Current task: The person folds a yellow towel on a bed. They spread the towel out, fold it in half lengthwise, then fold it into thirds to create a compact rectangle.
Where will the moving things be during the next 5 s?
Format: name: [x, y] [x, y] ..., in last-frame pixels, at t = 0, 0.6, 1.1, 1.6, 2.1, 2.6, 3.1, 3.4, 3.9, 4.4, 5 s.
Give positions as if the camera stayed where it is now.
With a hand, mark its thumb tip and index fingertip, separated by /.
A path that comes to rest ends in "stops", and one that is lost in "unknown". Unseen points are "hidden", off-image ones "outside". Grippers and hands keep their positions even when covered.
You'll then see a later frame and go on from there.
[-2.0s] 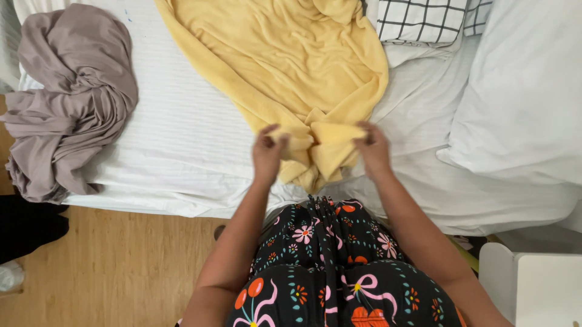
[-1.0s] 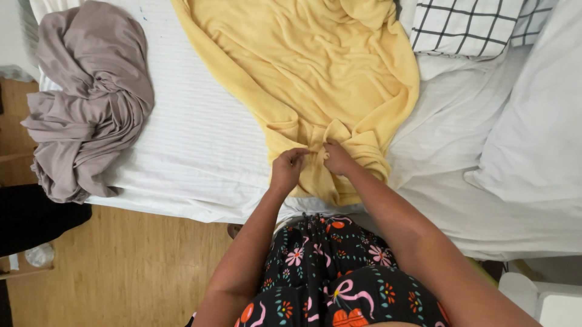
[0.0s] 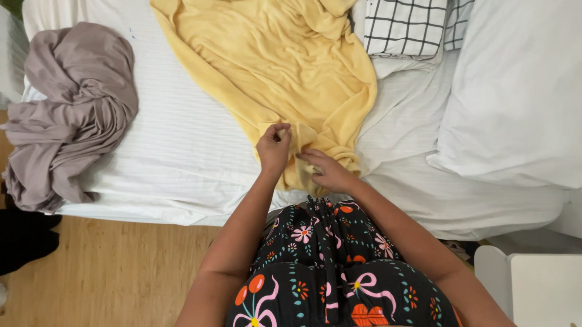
yellow towel: [282, 73] [287, 71] [286, 69] [288, 70] [286, 70] [287, 69] [285, 69] [285, 69] [284, 67] [278, 49] [279, 48]
left hand: [289, 132]/[287, 127] [281, 139]/[284, 136] [305, 140]/[293, 135] [307, 136]/[296, 118] [314, 140]/[315, 130] [320, 148]/[315, 128] [310, 142]/[303, 122] [316, 136]/[316, 123] [324, 131]/[318, 121] [304, 81]/[303, 71] [257, 65]/[254, 57]
right hand: [313, 177]/[296, 155] [320, 164]/[309, 138] [308, 180]/[292, 165] [331, 141]/[341, 119] [327, 142]/[333, 120] [328, 140]/[326, 130] [326, 143]/[327, 131] [318, 141]/[324, 119] [326, 138]/[341, 106] [339, 139]/[347, 115] [363, 121]/[357, 118]

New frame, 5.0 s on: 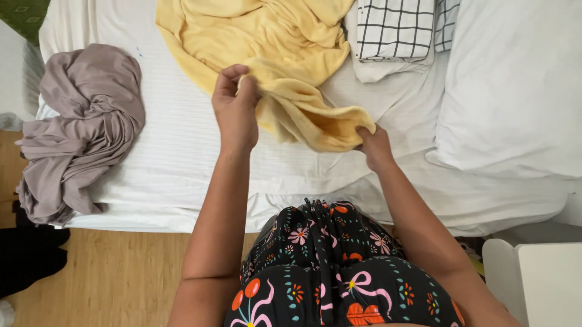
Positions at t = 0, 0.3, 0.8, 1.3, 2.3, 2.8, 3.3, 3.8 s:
left hand: [251, 76]/[247, 69] [267, 84]/[263, 77] [263, 81]/[260, 76] [263, 79]/[259, 74] [261, 93]/[258, 88] [270, 93]/[269, 90] [297, 87]/[295, 82] [327, 50]/[323, 46]
right hand: [360, 124]/[354, 122] [342, 138]/[354, 118] [344, 140]/[347, 123] [305, 156]/[309, 136] [314, 143]/[302, 143] [350, 154]/[346, 151] [317, 180]/[306, 164] [332, 161]/[325, 155]

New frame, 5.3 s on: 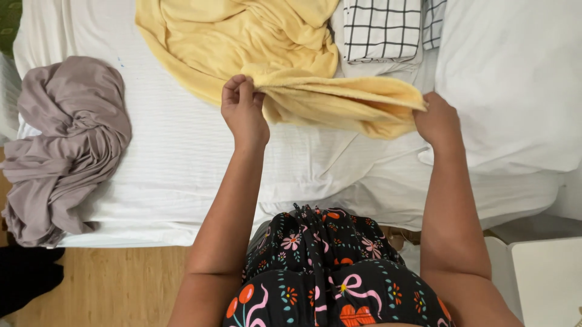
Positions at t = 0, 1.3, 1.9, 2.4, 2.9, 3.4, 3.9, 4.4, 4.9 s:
yellow towel: [273, 65] [252, 60] [262, 83] [267, 81] [242, 14] [269, 91] [255, 43] [291, 74] [281, 61]
left hand: [246, 79]/[243, 78] [251, 124]/[244, 139] [252, 175]/[249, 185] [256, 178]/[253, 180] [176, 88]/[164, 64] [270, 196]/[273, 195] [235, 129]/[236, 107] [301, 167]/[299, 155] [305, 148]/[309, 132]
right hand: [407, 112]/[415, 109] [331, 76]/[329, 71] [348, 150]/[339, 144] [343, 154]/[336, 156] [348, 16]/outside [351, 166]/[339, 163] [355, 72]/[347, 60] [318, 179]/[311, 145] [339, 152]/[330, 142]

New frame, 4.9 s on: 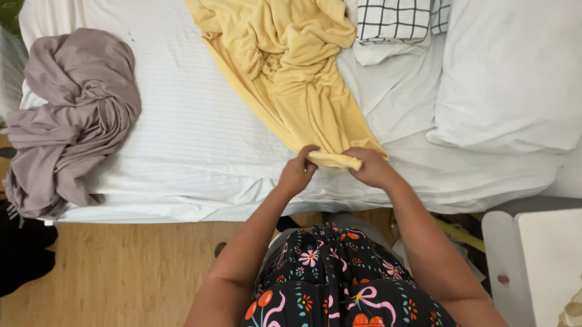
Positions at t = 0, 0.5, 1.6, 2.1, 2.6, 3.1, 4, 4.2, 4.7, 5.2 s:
yellow towel: [291, 73] [277, 76] [303, 59] [304, 35] [300, 52] [306, 53] [298, 51] [303, 54] stops
left hand: [315, 164]/[318, 147] [296, 165]/[294, 151] [345, 137]/[356, 133] [326, 63]/[327, 48] [327, 91]/[334, 84] [340, 122]/[348, 104] [326, 94]/[327, 84] [326, 107]/[328, 103] [328, 128]/[330, 134] [349, 132]/[341, 129]
right hand: [349, 169]/[340, 159] [414, 169]/[395, 158] [457, 176]/[448, 166] [495, 141]/[494, 128] [472, 164]/[470, 152] [467, 157]/[468, 143] [489, 151]/[493, 142] [491, 152]/[496, 143] [496, 157]/[500, 149] [498, 158]/[502, 147]

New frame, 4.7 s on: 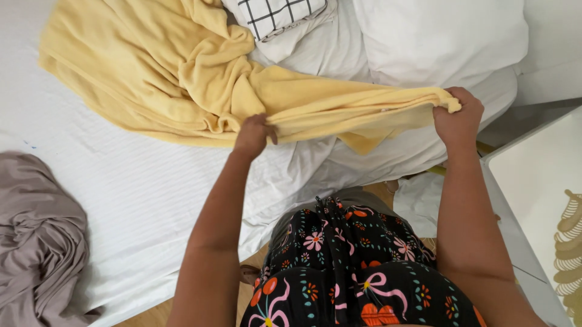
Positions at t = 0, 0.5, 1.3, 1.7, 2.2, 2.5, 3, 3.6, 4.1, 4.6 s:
yellow towel: [205, 80] [205, 76] [211, 79] [246, 77] [201, 90] [193, 95] [191, 104] [203, 109] [211, 126] [225, 104]
left hand: [270, 136]/[274, 141] [292, 129]/[284, 128] [277, 149]/[270, 137] [68, 99]/[91, 99] [212, 149]/[197, 139] [272, 154]/[261, 147] [298, 172]/[284, 156] [232, 144]/[234, 134] [217, 142]/[203, 126] [239, 151]/[231, 137]
right hand: [439, 105]/[439, 95] [441, 106]/[440, 94] [438, 105]/[438, 92] [437, 72]/[436, 42] [416, 72]/[410, 60] [357, 118]/[356, 82] [296, 181]/[297, 166] [364, 154]/[358, 136] [375, 107]/[375, 90] [408, 94]/[411, 79]

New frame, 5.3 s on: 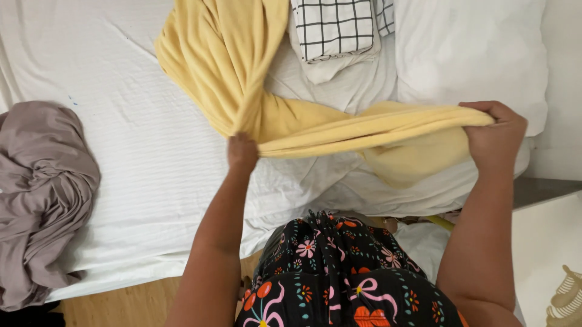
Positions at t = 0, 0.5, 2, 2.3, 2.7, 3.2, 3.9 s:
yellow towel: [277, 109] [330, 48] [276, 120] [293, 122] [299, 124] [292, 128] [298, 128]
left hand: [256, 152]/[253, 147] [127, 36]/[107, 24] [239, 177]/[231, 173] [238, 146]/[247, 145] [236, 153]/[240, 147] [247, 182]/[247, 172] [226, 115]/[213, 105]
right hand: [461, 114]/[464, 105] [474, 19]/[472, 9] [269, 189]/[258, 171] [299, 188]/[286, 179] [316, 173]/[308, 161] [257, 206]/[258, 176] [305, 215]/[303, 199]

